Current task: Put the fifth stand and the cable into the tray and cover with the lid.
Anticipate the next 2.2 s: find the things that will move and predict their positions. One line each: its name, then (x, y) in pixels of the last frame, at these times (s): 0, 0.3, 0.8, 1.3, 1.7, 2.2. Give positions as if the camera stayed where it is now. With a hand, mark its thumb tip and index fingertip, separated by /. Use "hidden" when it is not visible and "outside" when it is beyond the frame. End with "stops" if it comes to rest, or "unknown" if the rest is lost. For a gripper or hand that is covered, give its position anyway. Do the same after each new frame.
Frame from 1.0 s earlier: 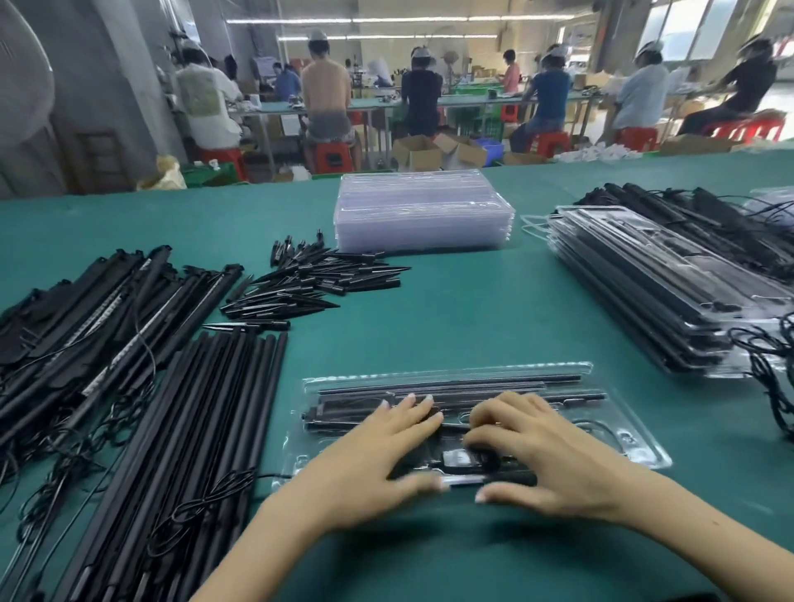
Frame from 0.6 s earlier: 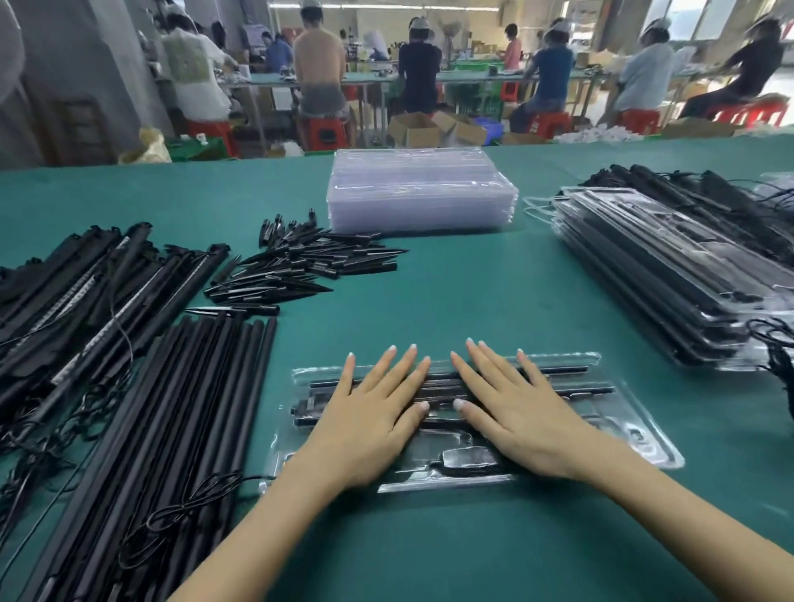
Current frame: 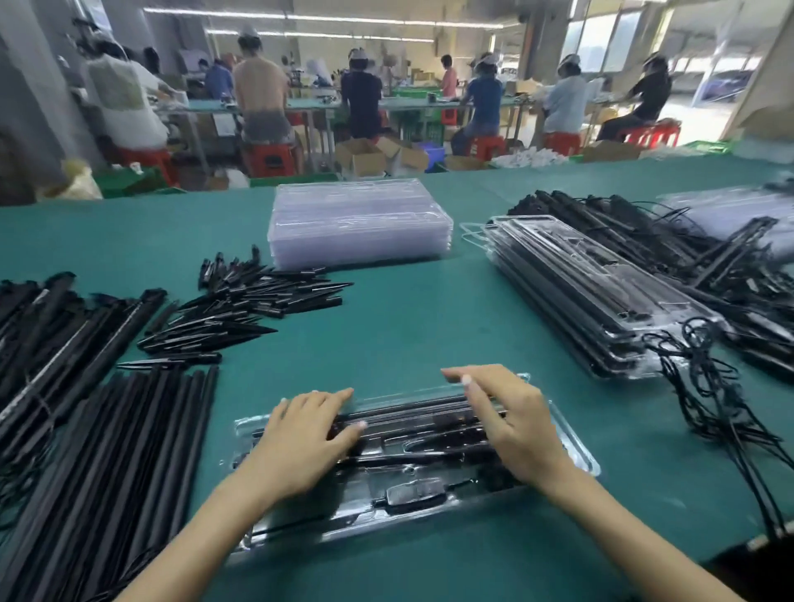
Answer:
clear lidded plastic tray with black stands and cable: (403, 462) (409, 459) (393, 431) (469, 316) (637, 195) (595, 256)
left hand: (360, 416)/(353, 380) (363, 414)/(349, 394) (362, 388)/(339, 383) (457, 285)/(449, 322) (614, 204)/(614, 215) (600, 264)/(537, 256)
right hand: (466, 376)/(443, 374) (564, 426)/(610, 470) (561, 393)/(552, 407) (589, 303)/(519, 344) (746, 226)/(707, 247) (695, 297)/(671, 308)

